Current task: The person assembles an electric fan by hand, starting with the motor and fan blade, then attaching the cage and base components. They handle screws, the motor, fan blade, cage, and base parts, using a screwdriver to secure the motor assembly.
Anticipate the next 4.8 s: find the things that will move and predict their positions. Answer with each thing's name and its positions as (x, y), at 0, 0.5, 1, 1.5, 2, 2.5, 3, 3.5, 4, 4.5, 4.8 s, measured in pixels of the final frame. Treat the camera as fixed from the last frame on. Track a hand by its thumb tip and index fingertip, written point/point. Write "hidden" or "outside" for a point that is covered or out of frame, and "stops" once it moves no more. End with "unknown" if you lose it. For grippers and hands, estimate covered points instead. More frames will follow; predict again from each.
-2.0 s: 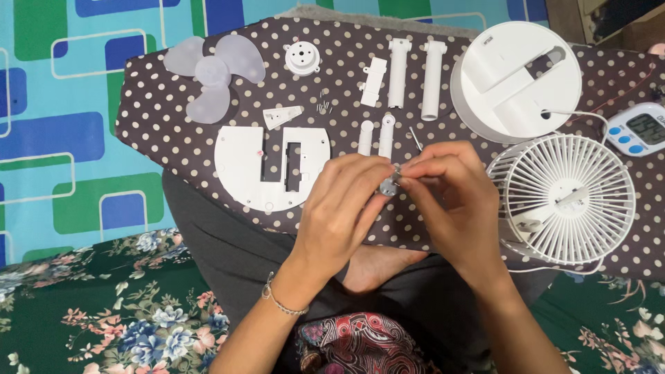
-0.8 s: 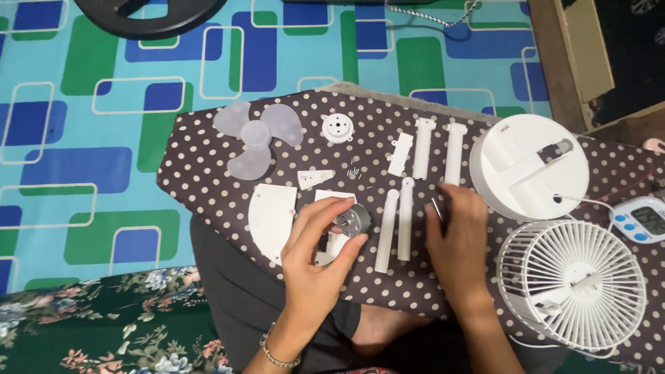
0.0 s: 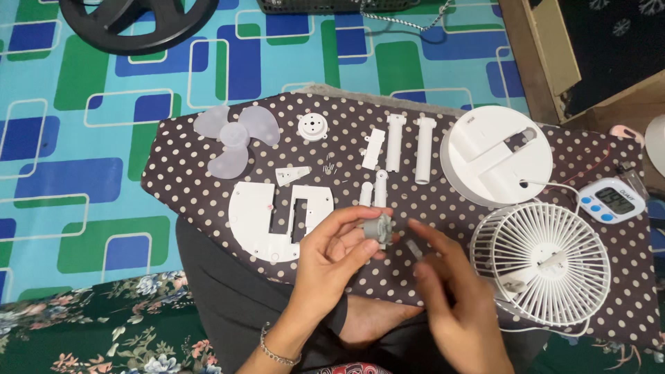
small grey cylindrical motor: (377, 230) (384, 239) (381, 233) (375, 227) (383, 225) (381, 227) (374, 240) (376, 258) (370, 261) (378, 257) (375, 253)
black-handled screwdriver: (423, 262) (410, 278) (406, 271) (397, 262) (407, 258) (397, 271) (390, 286) (393, 294) (389, 296) (390, 284) (402, 282)
left hand: (373, 242)/(377, 209) (385, 256)/(383, 219) (382, 251)/(375, 216) (379, 245)/(365, 213) (378, 237)/(370, 214) (355, 221)/(388, 212) (345, 226)/(388, 230) (344, 231)/(391, 254) (348, 228)/(384, 263) (356, 228)/(385, 262) (352, 219)/(387, 252)
right hand: (421, 269)/(421, 226) (408, 284)/(408, 237) (404, 270)/(401, 230) (398, 259)/(394, 223) (405, 260)/(411, 215) (400, 272)/(410, 237) (393, 291)/(403, 253) (395, 294)/(401, 261) (391, 297)/(394, 268) (392, 286)/(394, 263) (403, 286)/(396, 253)

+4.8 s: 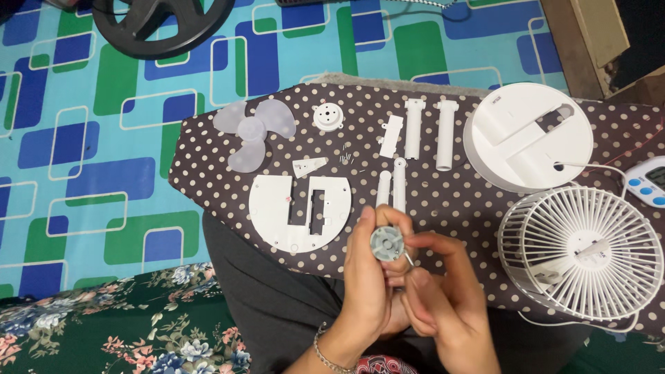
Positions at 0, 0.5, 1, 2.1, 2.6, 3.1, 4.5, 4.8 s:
small grey cylindrical motor: (387, 243) (389, 235) (394, 242) (397, 250) (398, 246) (390, 241) (393, 251) (406, 268)
black-handled screwdriver: (418, 273) (412, 282) (412, 281) (410, 281) (439, 291) (413, 284) (407, 290) (428, 280)
left hand: (363, 209)/(400, 242) (362, 201)/(407, 236) (363, 207)/(406, 243) (371, 225)/(410, 242) (384, 226)/(411, 257) (378, 213)/(406, 248) (372, 222)/(406, 260) (381, 240)/(411, 273)
right hand: (417, 277)/(411, 243) (414, 284)/(412, 242) (413, 284)/(418, 244) (414, 282)/(422, 249) (444, 297)/(457, 259) (416, 286)/(430, 254) (411, 297)/(424, 265) (426, 284)/(429, 267)

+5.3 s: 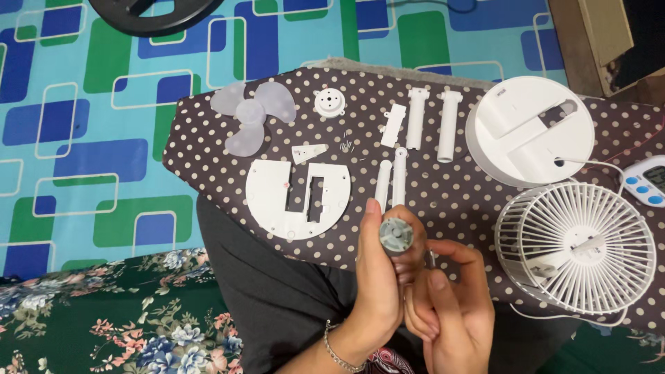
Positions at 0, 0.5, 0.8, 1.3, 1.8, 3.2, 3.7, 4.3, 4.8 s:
small grey cylindrical motor: (395, 235) (382, 222) (378, 220) (372, 222) (367, 244) (375, 214) (378, 207) (383, 216) (384, 221)
black-handled screwdriver: (434, 270) (424, 269) (433, 279) (433, 272) (433, 270) (424, 254) (408, 255) (400, 256) (397, 261)
left hand: (371, 204)/(410, 247) (350, 200)/(401, 223) (351, 203)/(396, 213) (347, 205)/(389, 212) (410, 280)/(392, 231) (373, 220)/(398, 211) (355, 188)/(398, 199) (357, 196)/(401, 211) (355, 200)/(402, 220)
right hand: (438, 275)/(430, 246) (419, 277)/(406, 269) (426, 282)/(412, 276) (436, 280)/(420, 285) (430, 276)/(420, 274) (423, 261)/(404, 258) (406, 255)/(402, 246) (401, 258)/(398, 256) (400, 263)/(394, 265)

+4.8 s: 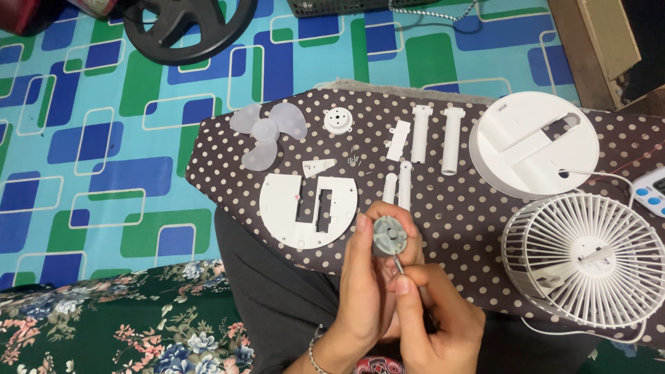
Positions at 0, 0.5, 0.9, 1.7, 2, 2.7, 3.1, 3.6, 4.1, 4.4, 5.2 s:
small grey cylindrical motor: (389, 236) (387, 249) (398, 250) (394, 249) (396, 248) (375, 227) (370, 219) (375, 220) (372, 221) (372, 217) (378, 230)
black-handled screwdriver: (403, 276) (399, 284) (403, 282) (403, 276) (406, 275) (441, 269) (438, 261) (447, 273) (435, 262) (422, 258) (395, 268)
left hand: (360, 216)/(406, 235) (370, 228)/(398, 246) (387, 233)/(404, 248) (382, 228)/(404, 249) (383, 230)/(406, 252) (357, 207)/(389, 215) (350, 201)/(385, 211) (352, 200)/(391, 211) (348, 200)/(387, 212) (345, 195)/(387, 209) (353, 203)/(391, 227)
right hand: (406, 278)/(401, 280) (402, 288)/(392, 288) (407, 289)/(396, 304) (409, 278)/(393, 297) (421, 275)/(403, 301) (437, 273)/(421, 274) (418, 262)/(419, 256) (457, 279)/(442, 289) (436, 275)/(426, 272) (414, 264)/(416, 243) (395, 273)/(411, 236)

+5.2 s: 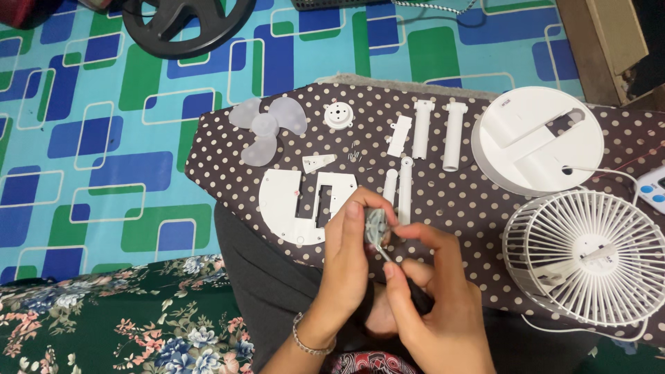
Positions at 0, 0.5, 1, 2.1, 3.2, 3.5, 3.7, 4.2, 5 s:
small grey cylindrical motor: (375, 226) (372, 232) (374, 232) (390, 205) (395, 236) (381, 215) (352, 193) (309, 185) (429, 185)
black-handled screwdriver: (393, 265) (379, 266) (384, 264) (450, 226) (421, 271) (434, 247) (460, 201) (442, 184) (457, 190)
left hand: (349, 199)/(388, 223) (347, 207)/(386, 228) (347, 210)/(388, 231) (382, 219)/(389, 184) (383, 252)/(395, 213) (370, 223)/(379, 190) (342, 194)/(358, 175) (314, 201)/(300, 172) (427, 205)/(421, 163)
right hand: (392, 270)/(409, 232) (382, 269)/(400, 246) (388, 267)/(398, 254) (450, 229)/(448, 213) (431, 284)/(433, 264) (440, 258)/(442, 239) (455, 205)/(463, 189) (421, 196)/(419, 192) (512, 197)/(525, 174)

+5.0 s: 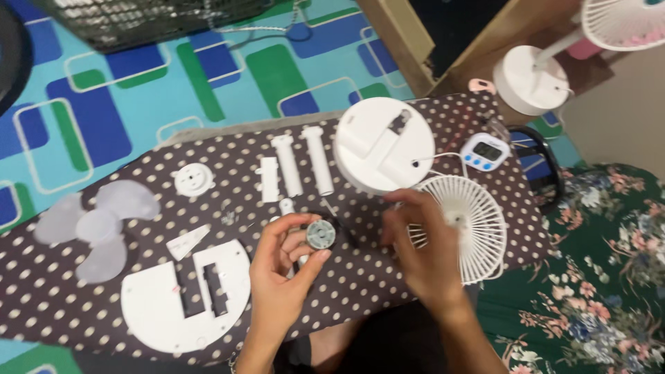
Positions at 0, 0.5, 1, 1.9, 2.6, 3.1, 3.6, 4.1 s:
small grey cylindrical motor: (321, 235) (382, 223) (377, 219) (315, 283) (236, 274) (281, 269) (315, 261) (283, 294)
small metal nail clipper: (499, 130) (499, 130) (498, 126) (351, 246) (359, 238) (520, 181) (509, 190) hidden
left hand: (326, 253)/(305, 218) (384, 240)/(373, 203) (380, 235)/(366, 202) (320, 298)/(297, 271) (224, 295)/(236, 249) (277, 293)/(278, 248) (313, 279)/(311, 239) (274, 295)/(290, 264)
right hand: (389, 219)/(390, 197) (538, 144)/(547, 145) (500, 135)/(504, 120) (348, 257)/(340, 245) (362, 255)/(355, 235) (521, 190)/(530, 179) (485, 199)/(496, 181) (306, 294)/(294, 286)

